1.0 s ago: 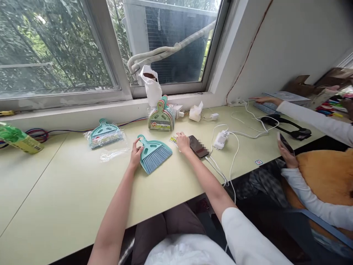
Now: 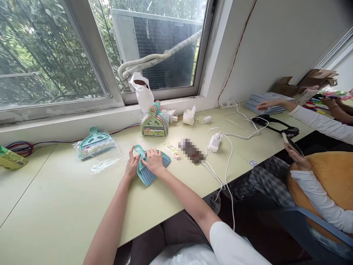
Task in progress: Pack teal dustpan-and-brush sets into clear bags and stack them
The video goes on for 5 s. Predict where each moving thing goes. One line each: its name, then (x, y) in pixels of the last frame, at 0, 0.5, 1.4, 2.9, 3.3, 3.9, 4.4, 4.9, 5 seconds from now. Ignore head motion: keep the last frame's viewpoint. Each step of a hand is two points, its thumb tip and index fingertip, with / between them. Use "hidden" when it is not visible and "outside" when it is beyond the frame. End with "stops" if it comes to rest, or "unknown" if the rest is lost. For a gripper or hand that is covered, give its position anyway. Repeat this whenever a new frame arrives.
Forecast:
teal dustpan: (149, 163) (149, 165) (150, 166) (151, 164) (152, 164) (142, 166) (138, 166) (138, 170) (139, 169)
teal hand brush: (149, 163) (150, 165) (151, 166) (152, 164) (152, 164) (158, 159) (163, 154) (171, 162) (171, 162)
left hand: (140, 155)/(134, 146) (141, 156)/(135, 146) (141, 157)/(137, 147) (142, 155)/(136, 147) (143, 155)/(135, 146) (134, 156)/(132, 149) (128, 162)/(120, 151) (127, 158)/(123, 153) (125, 158)/(121, 155)

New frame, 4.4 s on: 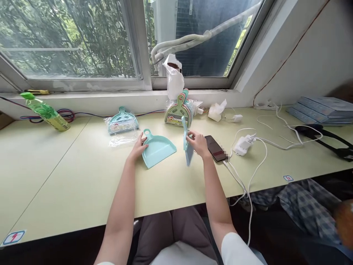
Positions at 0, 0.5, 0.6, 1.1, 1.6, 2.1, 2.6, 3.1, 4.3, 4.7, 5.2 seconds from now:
teal dustpan: (158, 149) (157, 154) (158, 153) (161, 155) (169, 163) (178, 158) (176, 158) (177, 154) (167, 140) (155, 133) (156, 134)
teal hand brush: (188, 144) (191, 154) (191, 154) (190, 153) (177, 162) (178, 159) (177, 159) (178, 155) (168, 140) (157, 133) (157, 134)
colorful label card: (193, 141) (193, 141) (193, 141) (193, 141) (193, 141) (193, 141) (193, 141) (193, 141) (189, 139) (187, 135) (177, 137)
left hand: (150, 144)/(144, 132) (149, 140)/(146, 135) (148, 139)/(144, 136) (152, 143)/(149, 145) (166, 147)/(165, 144) (169, 147)/(168, 138) (163, 147)/(170, 143) (164, 146)/(167, 143) (165, 142)/(163, 138) (154, 139)/(152, 135) (155, 140)/(152, 135)
right hand: (186, 136)/(186, 138) (188, 144)/(190, 145) (187, 144)/(189, 145) (189, 145)/(192, 145) (173, 152)/(176, 152) (174, 150)/(177, 149) (169, 151)/(170, 149) (171, 149)/(172, 147) (193, 134)/(189, 131) (181, 141)/(184, 136) (175, 145)/(174, 143)

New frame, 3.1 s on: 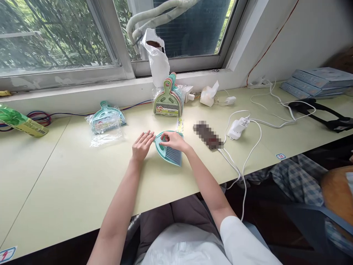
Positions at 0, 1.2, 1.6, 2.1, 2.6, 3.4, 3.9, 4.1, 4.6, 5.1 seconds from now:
teal dustpan: (168, 148) (156, 134) (142, 128) (143, 129) (143, 129) (145, 130) (145, 129) (145, 130) (148, 129) (150, 132)
teal hand brush: (170, 149) (157, 135) (144, 128) (145, 129) (145, 129) (147, 130) (145, 129) (145, 129) (148, 128) (149, 131)
colorful label card: (180, 126) (179, 130) (178, 126) (167, 129) (172, 126) (183, 121) (154, 132) (154, 132) (154, 130) (156, 133)
left hand: (153, 141)/(156, 137) (153, 137)/(152, 132) (142, 135)/(139, 130) (144, 135)/(139, 131) (143, 135)/(139, 132) (146, 137)/(140, 131) (149, 138)/(142, 129) (150, 140)/(141, 129) (151, 142)/(145, 129) (147, 138)/(145, 131)
right hand: (161, 143)/(162, 141) (184, 125)/(179, 122) (173, 133)/(175, 127) (166, 138)/(165, 136) unknown

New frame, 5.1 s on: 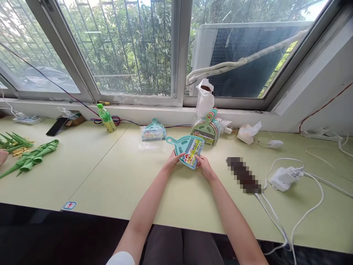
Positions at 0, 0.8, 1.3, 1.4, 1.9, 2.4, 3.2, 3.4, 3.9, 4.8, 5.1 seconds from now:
teal dustpan: (187, 149) (188, 151) (196, 152) (196, 152) (195, 153) (188, 153) (190, 147) (190, 148) (190, 148) (196, 147) (189, 149)
teal hand brush: (187, 149) (188, 150) (196, 152) (196, 152) (195, 152) (188, 153) (190, 147) (190, 148) (190, 148) (196, 147) (189, 149)
colorful label card: (192, 152) (193, 153) (201, 153) (201, 153) (200, 154) (194, 154) (196, 149) (196, 150) (196, 150) (201, 149) (195, 152)
clear plastic bag: (151, 145) (159, 148) (162, 148) (162, 148) (161, 147) (167, 139) (168, 135) (168, 136) (168, 136) stops
left hand: (185, 154)/(183, 148) (168, 152)/(171, 152) (170, 152)/(169, 152) (169, 152)/(168, 152) (166, 152)/(167, 150) (168, 149)/(171, 148) (158, 146)/(158, 144) (155, 147)/(159, 142) unknown
right hand: (194, 155)/(192, 156) (195, 156)/(194, 157) (203, 156)/(203, 157) (204, 156)/(203, 158) (203, 157)/(202, 158) (197, 157)/(195, 158) (198, 154)/(196, 153) (200, 154)/(197, 154) (199, 154)/(196, 153) (202, 152)/(200, 153) (197, 155)/(195, 154)

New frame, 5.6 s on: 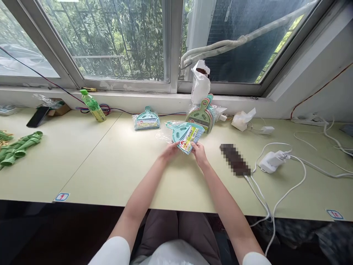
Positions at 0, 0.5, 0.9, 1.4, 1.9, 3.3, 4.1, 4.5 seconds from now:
clear plastic bag: (172, 132) (175, 131) (175, 131) (176, 132) (184, 129) (183, 130) (187, 135) (183, 134)
left hand: (180, 141)/(182, 137) (183, 145)/(188, 145) (181, 140)/(181, 138) (188, 145)/(187, 140) (188, 147)/(188, 138) (187, 145)/(184, 136) (189, 148)/(188, 141) (187, 145)/(186, 139)
right hand: (190, 142)/(188, 141) (193, 141)/(191, 140) (191, 141)/(190, 141) (192, 141)/(191, 140) (200, 138)/(202, 135) (206, 134)/(197, 136) (196, 143)/(196, 139) (198, 141)/(198, 138)

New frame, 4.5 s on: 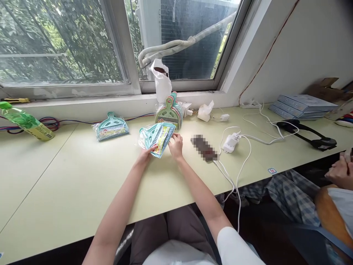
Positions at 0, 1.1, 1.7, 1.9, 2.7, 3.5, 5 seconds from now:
teal dustpan: (157, 138) (161, 140) (161, 141) (161, 140) (164, 141) (152, 138) (159, 140)
teal hand brush: (157, 138) (161, 140) (161, 141) (161, 140) (164, 141) (152, 138) (159, 140)
colorful label card: (161, 140) (166, 143) (164, 144) (164, 143) (166, 146) (157, 142) (163, 144)
right hand: (169, 140)/(168, 137) (174, 140)/(173, 140) (172, 142)/(172, 137) (174, 139)/(173, 138) (176, 141)/(177, 135) (163, 139)/(164, 146) (164, 144)/(166, 141)

